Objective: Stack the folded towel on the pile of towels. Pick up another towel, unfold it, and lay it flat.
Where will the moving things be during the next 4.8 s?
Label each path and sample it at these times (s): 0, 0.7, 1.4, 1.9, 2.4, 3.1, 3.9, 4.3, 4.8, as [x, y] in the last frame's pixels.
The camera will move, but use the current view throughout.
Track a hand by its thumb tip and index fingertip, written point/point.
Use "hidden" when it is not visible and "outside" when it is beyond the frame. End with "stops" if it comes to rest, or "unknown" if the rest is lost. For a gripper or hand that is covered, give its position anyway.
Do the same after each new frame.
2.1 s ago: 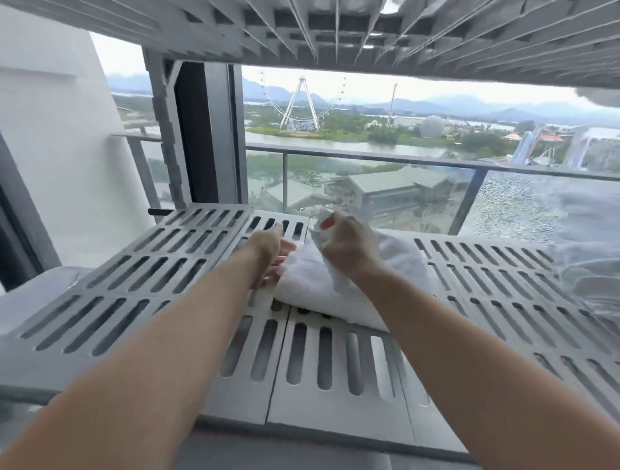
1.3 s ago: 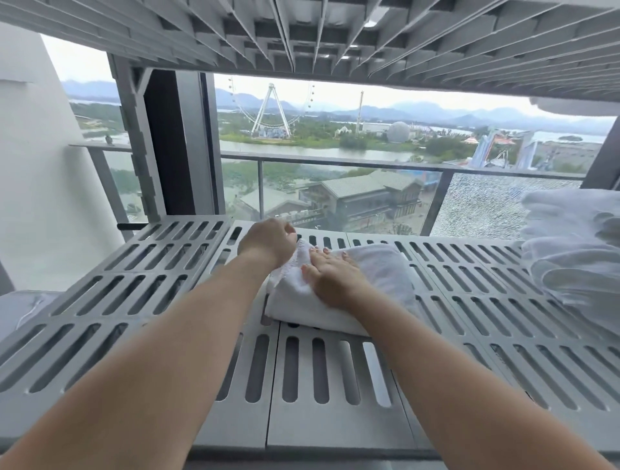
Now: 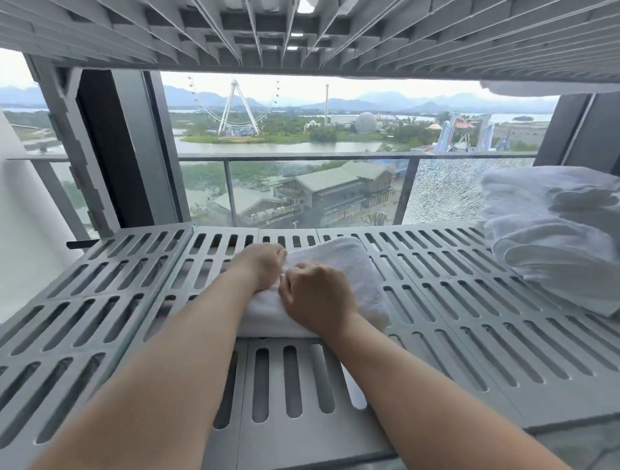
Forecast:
small folded white towel: [315, 289] [322, 298] [381, 342] [384, 342] [567, 301] outside outside outside outside
left hand: [281, 249]/[278, 264] [303, 274]/[263, 273] [371, 359]/[302, 326] [372, 351]/[341, 301] [547, 308]/[523, 266] outside outside outside outside/[606, 180]
right hand: [284, 279]/[298, 281] [345, 289]/[352, 301] [428, 357]/[428, 307] [446, 358]/[429, 306] outside outside outside outside outside

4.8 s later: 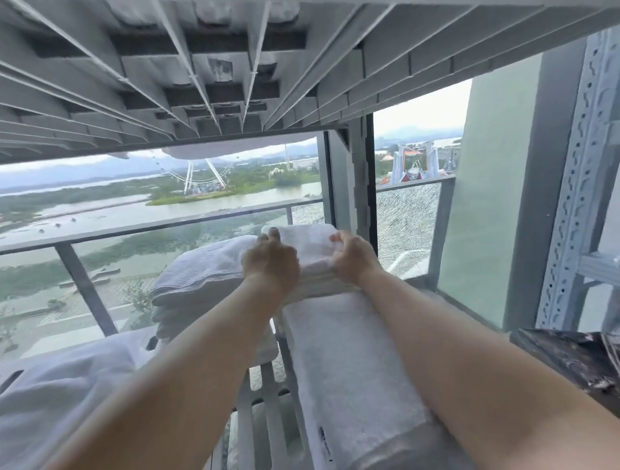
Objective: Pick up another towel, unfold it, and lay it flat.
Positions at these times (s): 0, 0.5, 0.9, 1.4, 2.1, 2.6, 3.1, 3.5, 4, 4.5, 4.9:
white hand towel: [63, 392] [63, 392] [63, 392] [63, 392] [27, 468] outside outside outside outside outside outside
left hand: [290, 254]/[280, 252] [295, 258]/[288, 270] [255, 261]/[250, 243] [114, 322]/[106, 302] outside/[20, 404] outside outside outside outside outside outside
right hand: [338, 255]/[332, 240] [340, 254]/[333, 246] [293, 242]/[294, 246] [164, 325]/[172, 320] [8, 436]/[46, 396] outside outside outside outside outside outside

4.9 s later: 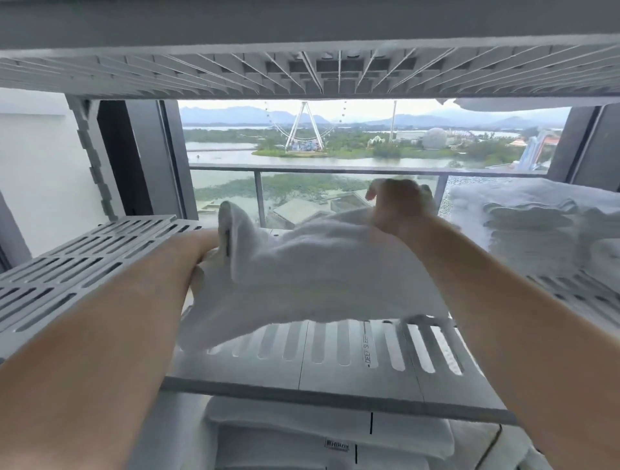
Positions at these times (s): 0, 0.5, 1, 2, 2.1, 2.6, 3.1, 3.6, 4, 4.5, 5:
white hand towel: [315, 274] [321, 302] [325, 302] [323, 281] [322, 293] [326, 296] [333, 289] [332, 314] [326, 364] [324, 352] [328, 334]
left hand: [235, 249]/[228, 256] [302, 281]/[292, 277] [312, 290]/[308, 288] [241, 204]/[245, 183] [263, 221]/[269, 201] [310, 268]/[306, 252] [270, 288]/[276, 278] [273, 346]/[257, 355] [266, 445]/[270, 440] [264, 352]/[257, 375] [307, 274]/[297, 256]
right hand: [377, 208]/[372, 202] [336, 291]/[343, 283] [348, 300]/[343, 285] [378, 203]/[383, 179] [367, 221]/[373, 191] [358, 264]/[365, 271] [413, 272]/[408, 271] [472, 339]/[479, 345] [536, 430]/[515, 414] [451, 337]/[445, 336] [341, 256]/[338, 246]

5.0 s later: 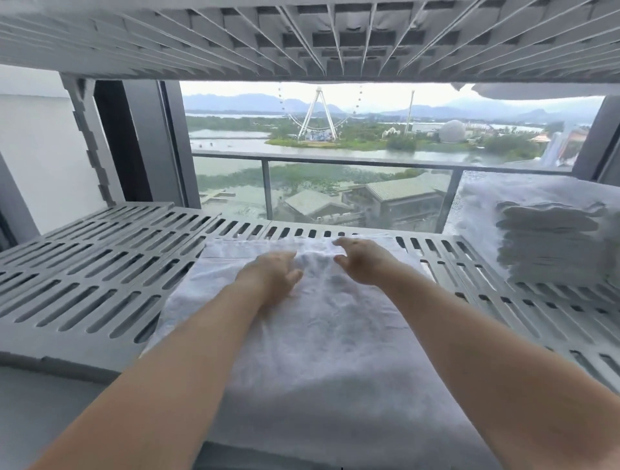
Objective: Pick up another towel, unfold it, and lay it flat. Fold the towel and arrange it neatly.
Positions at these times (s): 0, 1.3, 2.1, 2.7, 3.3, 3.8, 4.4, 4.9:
white hand towel: [320, 334] [305, 301] [318, 310] [305, 304] [302, 321] [274, 335] [267, 312] [306, 274]
left hand: [300, 270]/[292, 251] [277, 228]/[277, 230] [287, 235]/[272, 226] [297, 296]/[292, 286] [191, 399]/[220, 343] [120, 388]/[138, 398] [120, 308]/[144, 299] [216, 244]/[227, 253]
right hand: [337, 253]/[336, 241] [328, 237]/[338, 227] [354, 271]/[366, 261] [329, 309]/[340, 294] [343, 404]/[339, 350] [408, 442]/[378, 383] [411, 339]/[407, 342] [365, 250]/[371, 251]

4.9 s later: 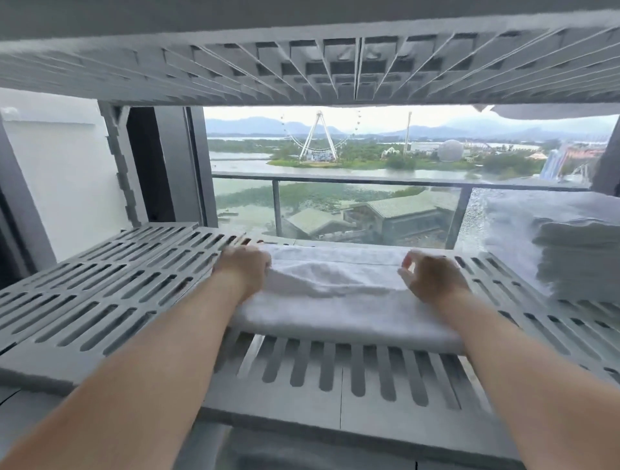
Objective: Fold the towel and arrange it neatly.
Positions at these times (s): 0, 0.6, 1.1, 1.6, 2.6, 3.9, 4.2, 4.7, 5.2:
white hand towel: [344, 294] [338, 296] [337, 296] [350, 309] [349, 301] [340, 310] [336, 309] [340, 310] [341, 311]
left hand: [252, 264]/[262, 272] [268, 267]/[268, 267] [296, 273]/[295, 274] [304, 247]/[304, 239] [293, 229]/[290, 232] [266, 317]/[259, 315] [276, 298]/[257, 311] [332, 280]/[333, 274] [335, 291]/[329, 273]
right hand: [402, 268]/[408, 270] [403, 263]/[412, 276] [384, 279]/[390, 286] [397, 250]/[385, 242] [395, 239]/[390, 231] [455, 334]/[431, 330] [452, 332]/[429, 330] [356, 280]/[347, 269] [349, 290]/[358, 281]

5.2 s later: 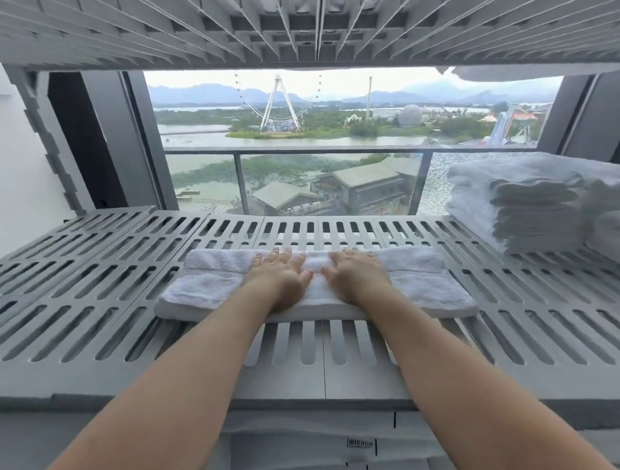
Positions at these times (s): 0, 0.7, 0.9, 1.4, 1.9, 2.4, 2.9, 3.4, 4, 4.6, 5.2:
white hand towel: [317, 285] [308, 282] [313, 281] [324, 281] [308, 274] [242, 283] [249, 278] [249, 277] [233, 279] [241, 281] [244, 279]
left hand: [310, 267]/[302, 249] [331, 279]/[327, 258] [333, 280]/[327, 258] [342, 283]/[319, 258] [317, 298]/[307, 267] [177, 228]/[197, 242] [174, 226]/[204, 240] [177, 224]/[206, 241] [191, 233]/[204, 230] [210, 261]/[196, 242] [220, 259]/[219, 244]
right hand: [324, 264]/[331, 254] [412, 268]/[447, 274] [421, 261]/[436, 268] [417, 238]/[415, 245] [364, 202]/[370, 204] [238, 227]/[238, 227] [210, 264]/[197, 266] [195, 276]/[210, 283] [204, 259]/[201, 274] [243, 262]/[257, 250] [224, 276]/[235, 279]

